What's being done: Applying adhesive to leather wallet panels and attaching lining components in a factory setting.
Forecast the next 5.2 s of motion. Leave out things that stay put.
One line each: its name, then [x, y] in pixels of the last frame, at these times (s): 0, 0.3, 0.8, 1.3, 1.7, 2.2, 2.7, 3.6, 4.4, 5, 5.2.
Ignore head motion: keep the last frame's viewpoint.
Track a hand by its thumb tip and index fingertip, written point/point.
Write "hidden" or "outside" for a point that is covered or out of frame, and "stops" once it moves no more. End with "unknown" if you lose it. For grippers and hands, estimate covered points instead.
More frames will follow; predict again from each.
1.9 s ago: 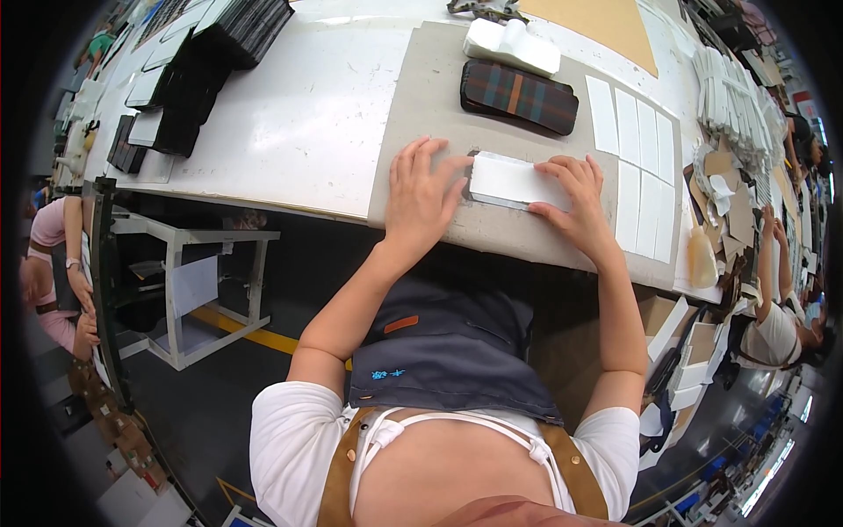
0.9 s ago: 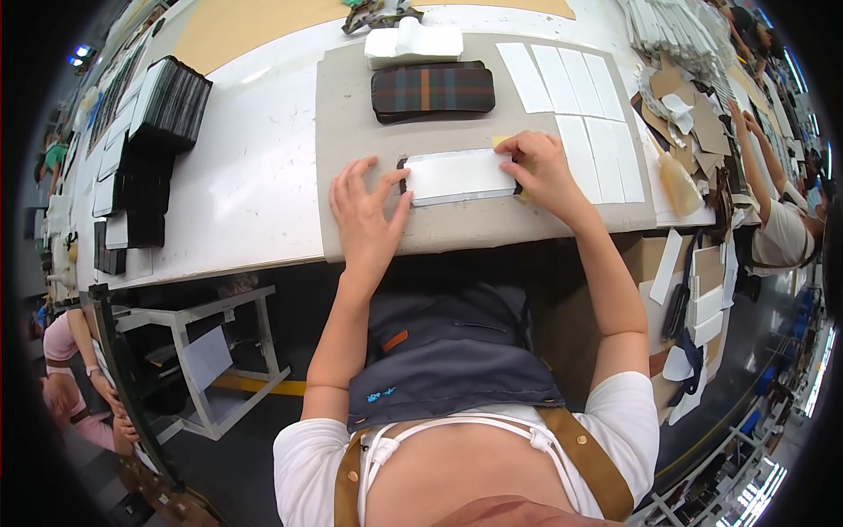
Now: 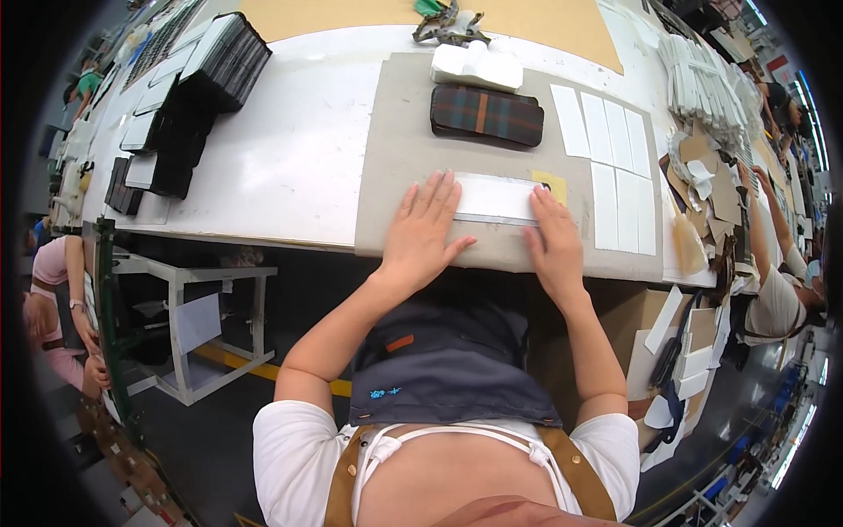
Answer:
white rectangular card insert: [494, 196] [496, 196] [495, 192] [336, 110] [336, 81] stops
dark wallet panel with white lining: [494, 200] [495, 198] [494, 183] [332, 113] [333, 84] stops
dark plaid wallet panel: [487, 112] [487, 112] [487, 112] [487, 112] [485, 109] [485, 143] [500, 195] [488, 188] stops
left hand: [470, 236]/[457, 183] [457, 211]/[433, 167] [453, 185]/[440, 164] [349, 135]/[328, 105] [353, 100]/[332, 75] [357, 107]/[321, 83] [450, 236]/[453, 184] [434, 229]/[444, 187] stops
right hand: [525, 228]/[535, 195] [544, 180]/[547, 176] [551, 184]/[561, 179] [538, 179]/[548, 159] [507, 136]/[503, 119] [519, 166]/[514, 156] [526, 220]/[518, 199] [528, 203]/[529, 206] [517, 196]/[518, 197] [518, 201]/[519, 206] [516, 200]/[522, 206]

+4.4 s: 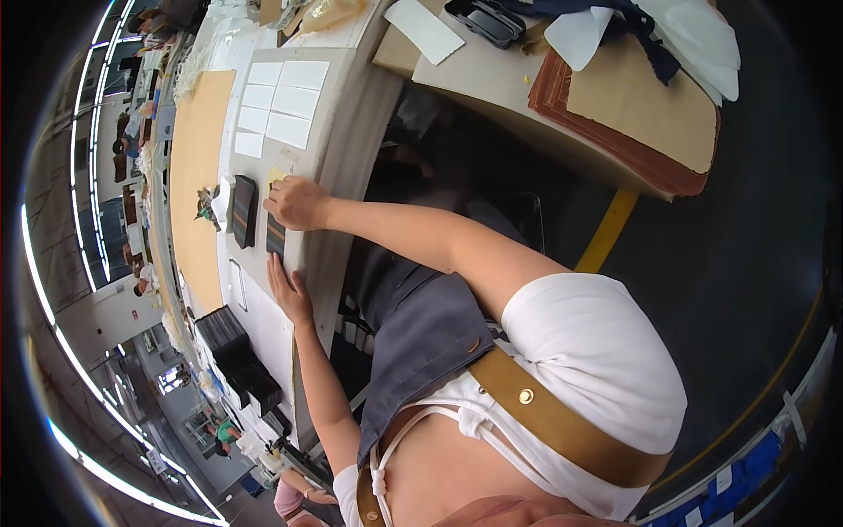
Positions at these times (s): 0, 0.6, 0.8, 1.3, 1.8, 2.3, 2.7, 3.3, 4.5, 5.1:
glue squeeze bottle: [332, 12] [332, 12] [332, 12] [332, 12] [332, 12] [332, 12] [332, 12] [329, 12] [286, 84] [307, 127]
left hand: [294, 268]/[275, 253] [298, 269]/[279, 255] [297, 268]/[277, 254] [311, 268]/[281, 255] [317, 266]/[283, 254] [313, 266]/[284, 254] [296, 256]/[281, 243] [301, 239]/[282, 229] [259, 227]/[268, 216] [232, 267]/[240, 261]
right hand: [277, 212]/[281, 210] [279, 213]/[283, 212] [280, 214]/[283, 210] [289, 210]/[284, 207] [306, 223]/[283, 193] [309, 217]/[283, 189] [307, 220]/[277, 188] [305, 53]/[304, 17] [246, 113]/[250, 63] [278, 149]/[279, 111]

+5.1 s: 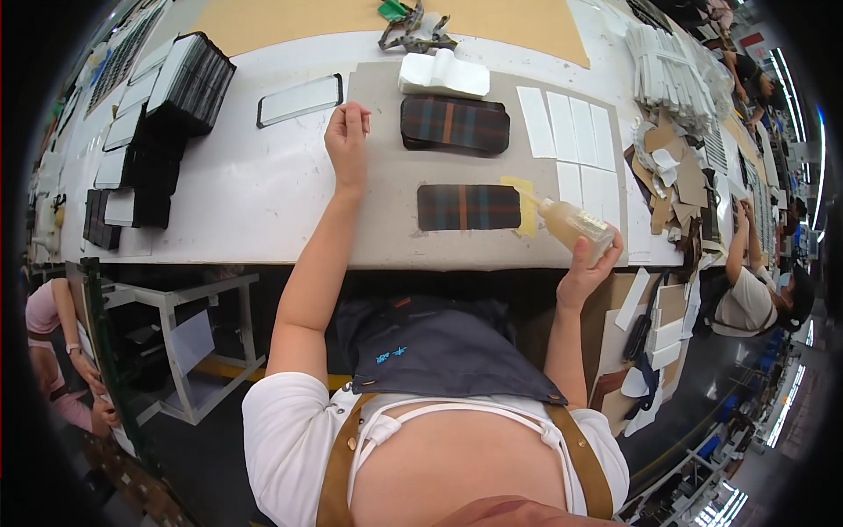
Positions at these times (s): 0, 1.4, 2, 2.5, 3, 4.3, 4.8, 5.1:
glue squeeze bottle: [574, 228] [541, 229] [493, 224] [507, 170] [496, 169] [582, 182] [583, 211] [600, 236]
right hand: [581, 238]/[607, 225] [536, 240]/[576, 221] [484, 240]/[529, 207] [523, 177]/[544, 135] [509, 176]/[529, 129] [602, 185]/[614, 159] [603, 211]/[612, 181] [625, 247]/[618, 225]

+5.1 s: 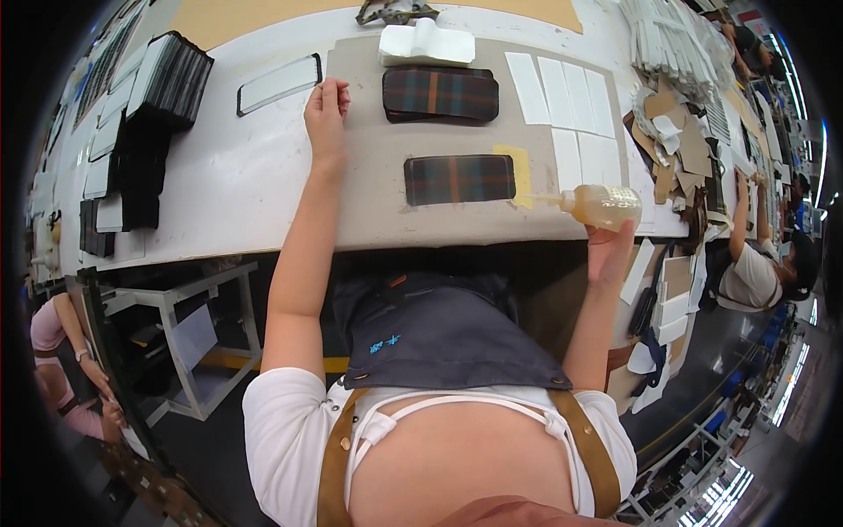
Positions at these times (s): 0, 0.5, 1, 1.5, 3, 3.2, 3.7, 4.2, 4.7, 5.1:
glue squeeze bottle: [602, 206] [570, 244] [527, 248] [517, 226] [653, 213] stops
thin translucent white lining sheet: [427, 42] [427, 42] [427, 42] [427, 42] [466, 174] [458, 197] [472, 217] [465, 189] [456, 177] [455, 177]
left hand: [329, 79]/[347, 87] [330, 79]/[347, 88] [330, 79]/[348, 87] [333, 77]/[352, 86] [453, 144]/[475, 147] [421, 180]/[409, 145] [443, 193]/[439, 188] [426, 199]/[421, 194] [420, 186]/[403, 192] [419, 187]/[402, 192]
right hand: [628, 217]/[621, 194] [564, 259]/[607, 246] [512, 266]/[566, 245] [527, 250]/[561, 215] [491, 150]/[453, 147] [490, 202]/[485, 181] [492, 226]/[487, 198] [508, 193]/[511, 196] [499, 183]/[516, 184] [497, 181]/[514, 184]

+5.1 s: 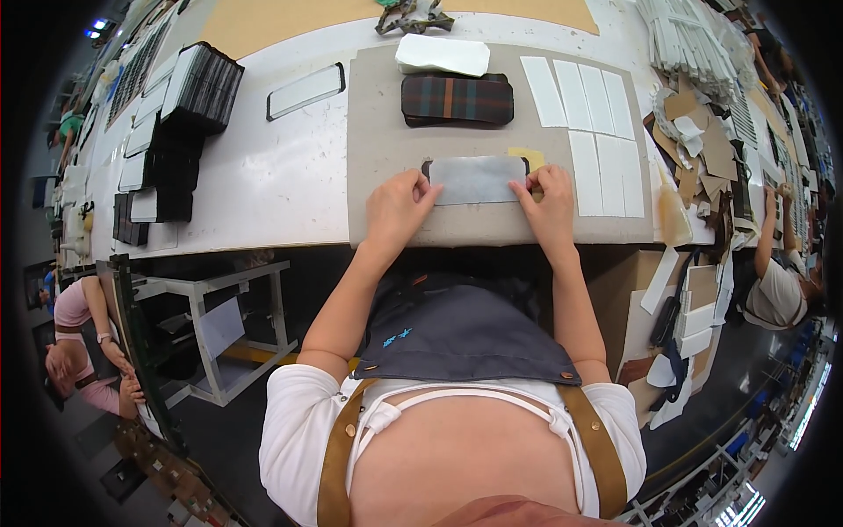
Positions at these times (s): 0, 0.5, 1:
left hand: [438, 189]/[422, 193] [436, 188]/[423, 160] [437, 191]/[451, 174]
right hand: [515, 184]/[532, 187] [515, 182]/[529, 175] [520, 185]/[513, 168]

